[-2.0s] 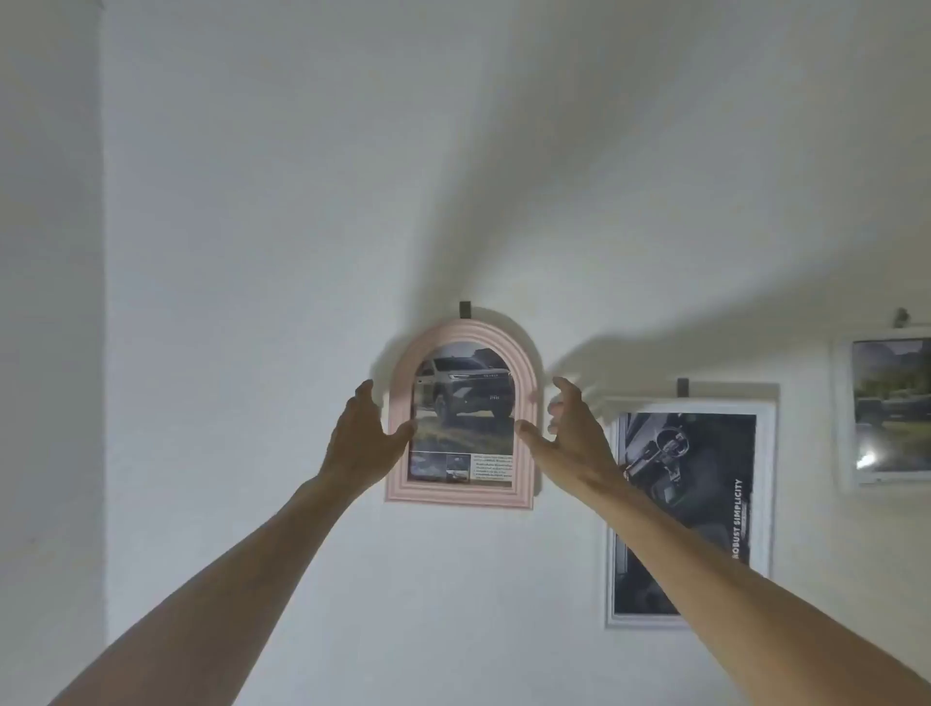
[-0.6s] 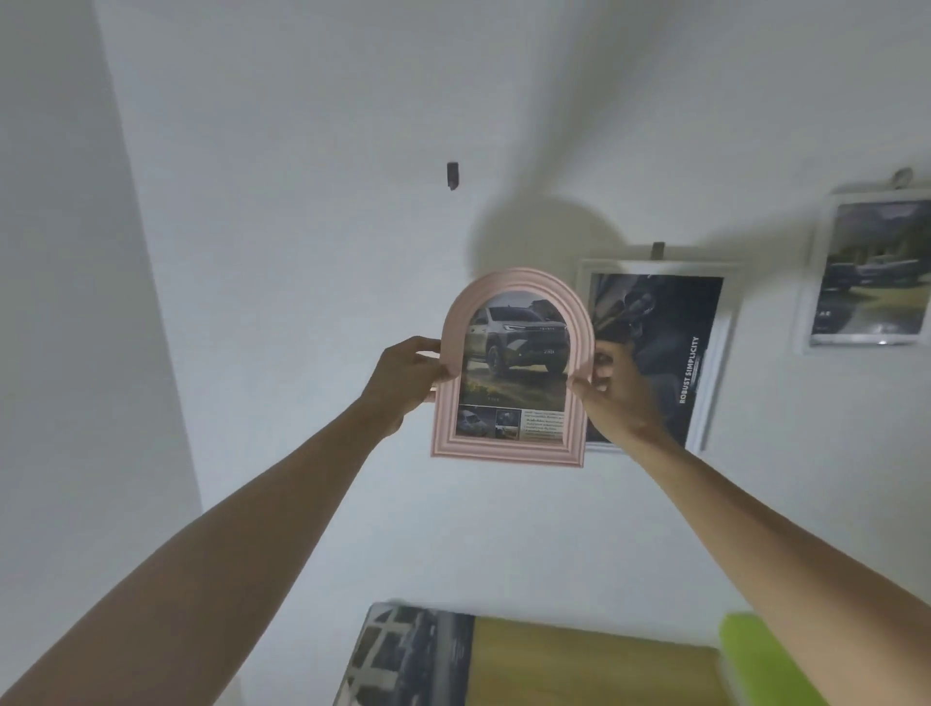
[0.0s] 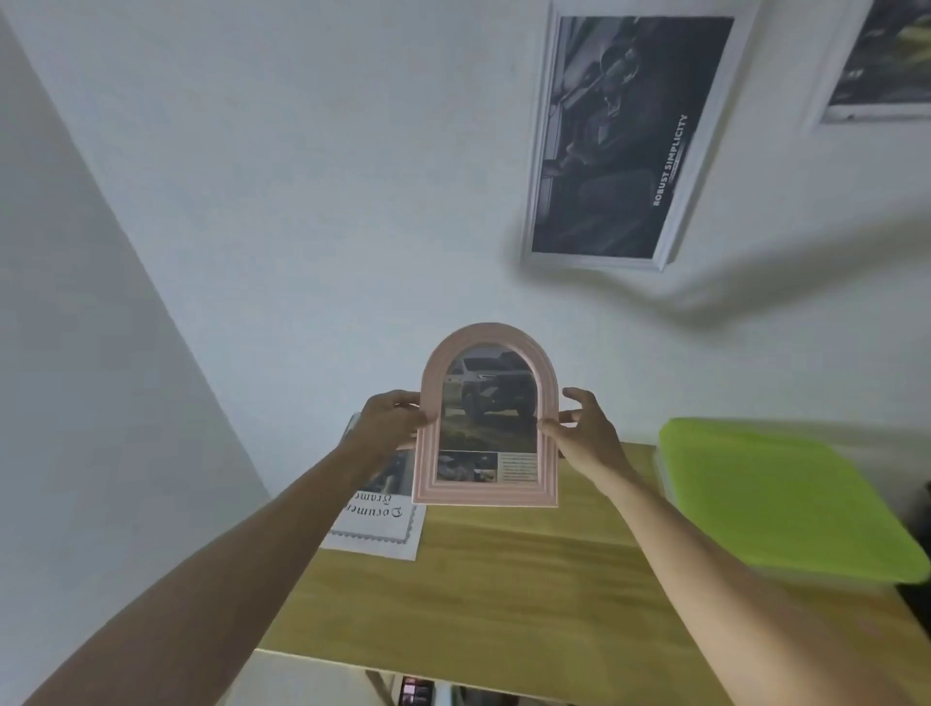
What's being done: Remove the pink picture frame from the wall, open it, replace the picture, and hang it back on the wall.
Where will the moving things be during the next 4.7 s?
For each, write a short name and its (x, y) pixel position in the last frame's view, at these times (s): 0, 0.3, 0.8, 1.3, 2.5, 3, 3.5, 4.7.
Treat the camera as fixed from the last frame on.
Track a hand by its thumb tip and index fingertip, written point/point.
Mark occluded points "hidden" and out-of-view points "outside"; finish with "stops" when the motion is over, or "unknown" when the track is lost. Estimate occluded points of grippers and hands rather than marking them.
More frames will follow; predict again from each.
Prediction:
pink arched picture frame: (487, 418) (482, 437) (491, 453) (483, 485) (454, 515) (461, 489) (471, 510) (477, 517)
brown arched backing board: hidden hidden (493, 454) (482, 486) (454, 513) (457, 482) (507, 504) (601, 511)
arched white SUV picture with dashboard photos on reverse: (487, 415) (486, 434) hidden hidden hidden hidden (429, 497) (484, 504)
left hand: (436, 417)/(431, 407) (467, 433)/(453, 423) (500, 458)/(483, 435) (431, 470)/(428, 418) (406, 499)/(408, 454) (408, 480)/(400, 448) (424, 513)/(422, 464) (444, 511)/(437, 472)
right hand: (542, 419)/(564, 392) (508, 402)/(526, 384) (529, 420)/(524, 386) (543, 440)/(533, 409) (479, 435)/(503, 442) (505, 483)/(507, 483) (555, 503)/(557, 496) (598, 525)/(618, 504)

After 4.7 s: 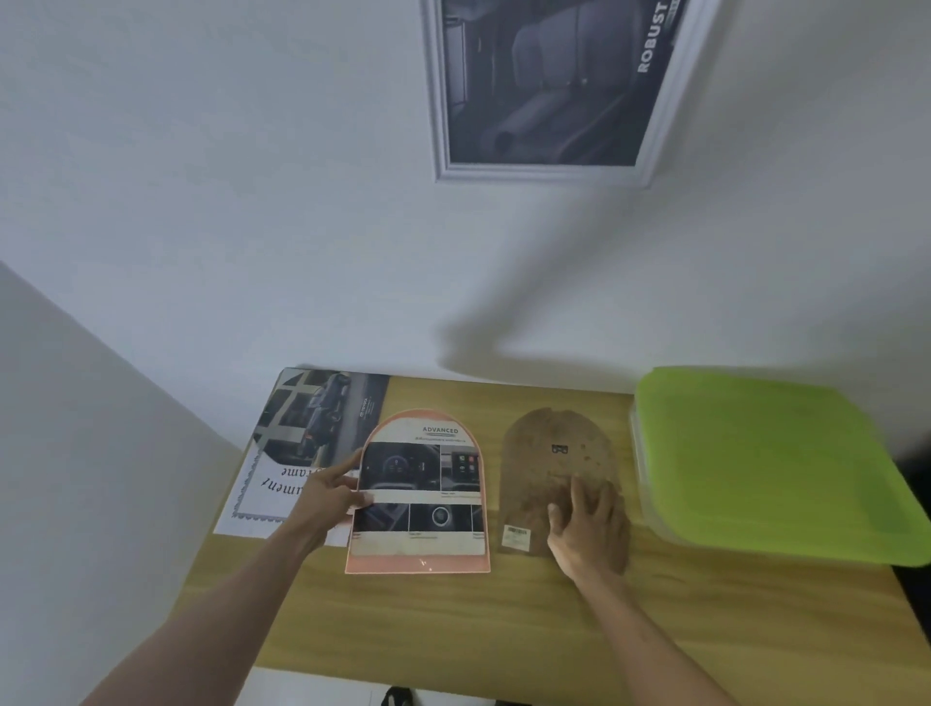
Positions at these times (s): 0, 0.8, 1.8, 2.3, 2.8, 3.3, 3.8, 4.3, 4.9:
arched white SUV picture with dashboard photos on reverse: (420, 489) (427, 488) (425, 489) (489, 548) (682, 650) (736, 653) (731, 650) (729, 653) (699, 606)
left hand: (369, 504)/(365, 453) (401, 516)/(372, 484) (394, 502)/(378, 482) (434, 534)/(436, 519) (610, 634)/(618, 627) (680, 646)/(669, 599) (717, 679)/(691, 619) (686, 655)/(673, 600) (404, 487)/(394, 466)
right hand: (555, 503)/(582, 475) (463, 521)/(483, 501) (457, 520)/(462, 495) (546, 573)/(537, 566) (736, 668)/(740, 642) (786, 654)/(801, 622) (767, 674)/(766, 626) (746, 660)/(756, 619) (461, 517)/(472, 481)

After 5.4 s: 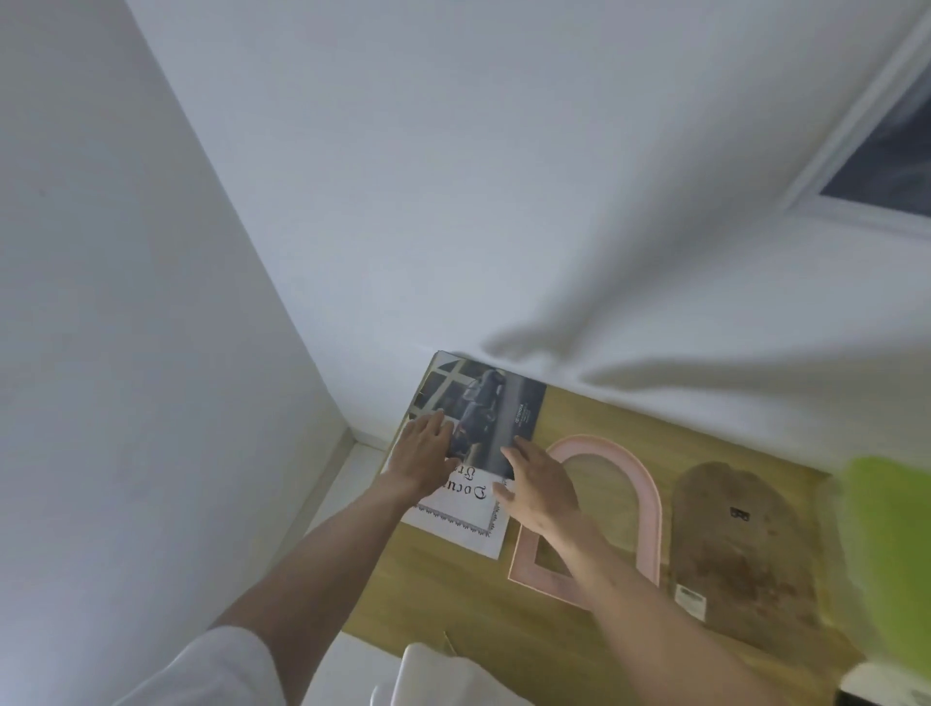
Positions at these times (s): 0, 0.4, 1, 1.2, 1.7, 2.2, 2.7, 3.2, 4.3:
arched dark pickup truck picture: (477, 413) (477, 409) (480, 412) (484, 409) (501, 393) (591, 435) (601, 525) stops
left hand: (459, 456)/(453, 421) (455, 454)/(455, 422) (454, 470)/(455, 434) (447, 460)/(453, 450) (470, 380)/(452, 368) (529, 441)/(527, 415) (552, 512)/(553, 476) (546, 514)/(541, 489) (711, 569)/(690, 536)
right hand: (496, 478)/(506, 440) (474, 461)/(486, 423) (488, 469)/(493, 468) (509, 470)/(508, 464) (548, 410)/(533, 383) (647, 462)/(670, 434) (650, 550)/(667, 517) (630, 557)/(642, 530) (761, 596)/(792, 573)

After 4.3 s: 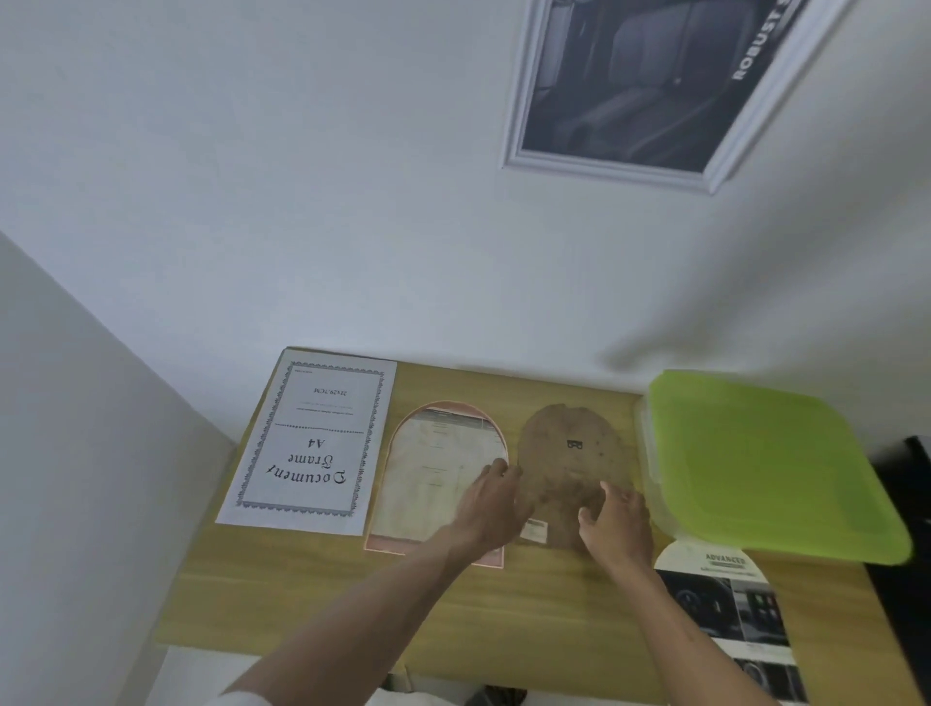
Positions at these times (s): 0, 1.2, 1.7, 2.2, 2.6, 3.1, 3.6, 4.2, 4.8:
pink arched picture frame: (439, 483) (439, 483) (439, 483) (439, 483) (439, 483) (439, 483) (439, 483) (442, 489) (470, 474)
brown arched backing board: (575, 477) (461, 454) (449, 481) (445, 488) (447, 490) (450, 494) (448, 493) (446, 489) (474, 472)
left hand: (531, 494)/(519, 470) (400, 488)/(408, 431) (378, 500)/(386, 471) (366, 508)/(379, 494) (385, 491)/(414, 416) (413, 459)/(436, 412) (414, 464)/(434, 410) (398, 464)/(410, 443) (424, 448)/(418, 442)
right hand: (583, 508)/(608, 483) (511, 510)/(527, 478) (491, 537)/(510, 505) (486, 540)/(496, 524) (483, 534)/(489, 441) (488, 535)/(465, 421) (488, 533)/(464, 420) (481, 489)/(487, 466) (512, 472)/(523, 438)

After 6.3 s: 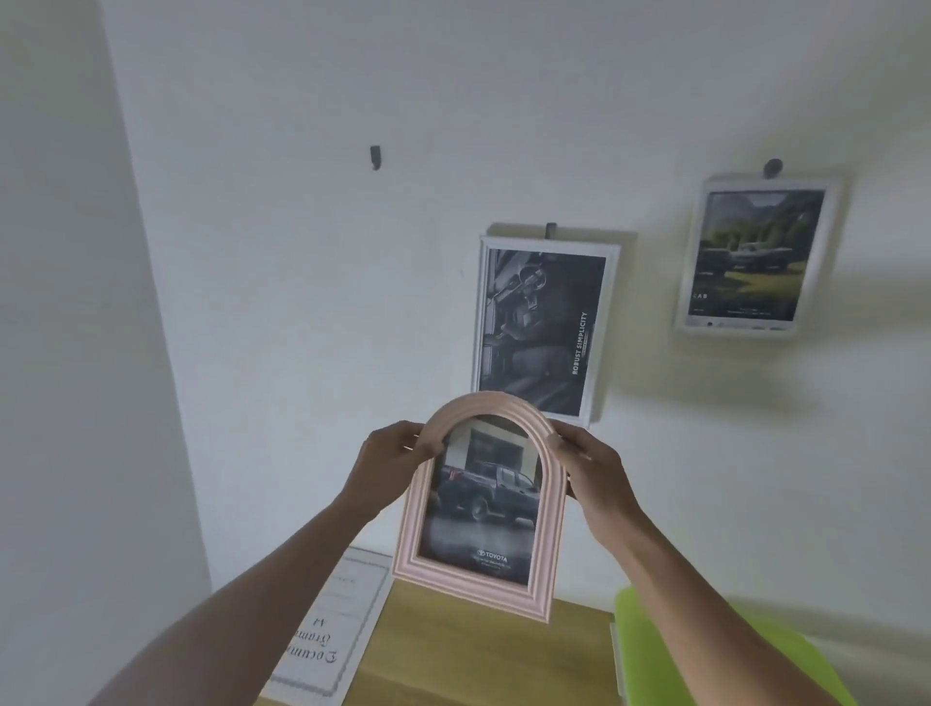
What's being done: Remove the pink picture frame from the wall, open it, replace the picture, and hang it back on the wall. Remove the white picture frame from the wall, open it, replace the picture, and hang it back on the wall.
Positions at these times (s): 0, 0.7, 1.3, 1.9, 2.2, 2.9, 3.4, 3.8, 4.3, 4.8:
pink arched picture frame: (483, 504) (384, 325) (362, 249) (366, 250) stops
arched dark pickup truck picture: (484, 499) (386, 322) (365, 246) stops
left hand: (441, 443)/(435, 440) (343, 276)/(339, 265) (322, 199)/(322, 182) (324, 203)/(331, 194) (329, 209)/(333, 194) (335, 209)/(327, 184) (330, 211)/(311, 183) (414, 249)/(409, 223) (485, 310)/(476, 298) (478, 309)/(476, 298)
right hand: (550, 435)/(542, 422) (430, 300)/(440, 273) (412, 224)/(415, 187) (415, 230)/(414, 189) (413, 231)/(417, 196) (411, 232)/(426, 206) (413, 224)/(435, 198) (499, 233)/(527, 207) (584, 304)/(620, 282) (593, 312)/(609, 292)

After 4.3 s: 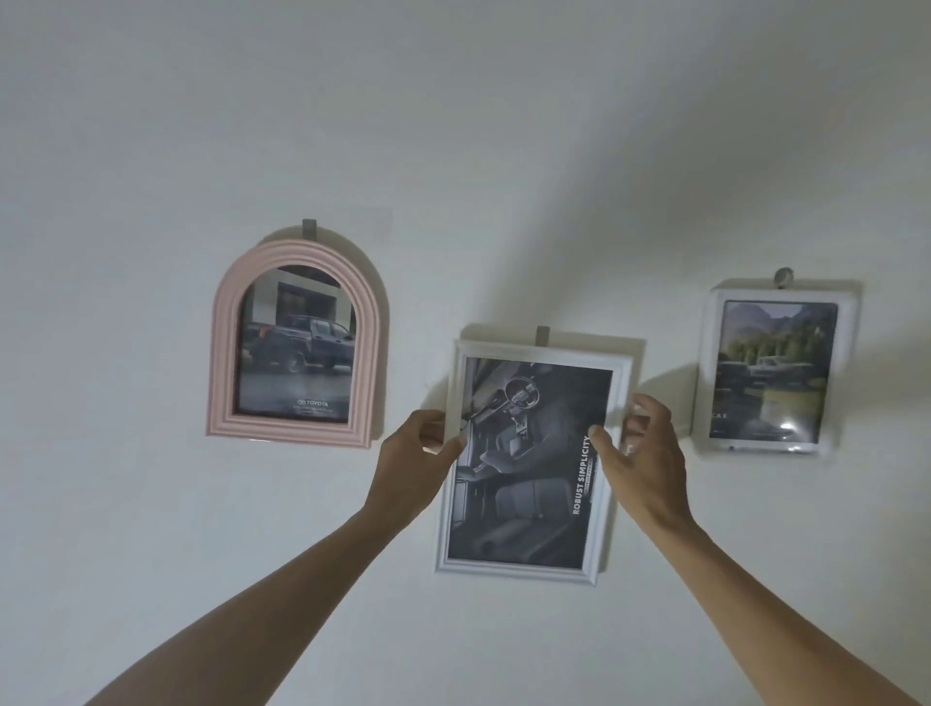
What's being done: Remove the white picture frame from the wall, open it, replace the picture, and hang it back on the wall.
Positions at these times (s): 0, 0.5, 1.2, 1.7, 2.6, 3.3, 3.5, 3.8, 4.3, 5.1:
white rectangular frame with car interior picture: (529, 461) (530, 464) outside outside outside outside outside outside outside outside
left hand: (462, 438)/(447, 419) (456, 441)/(453, 426) outside outside outside outside outside outside outside outside
right hand: (592, 429)/(631, 399) (607, 440)/(622, 412) outside/(487, 644) outside outside outside outside outside outside outside

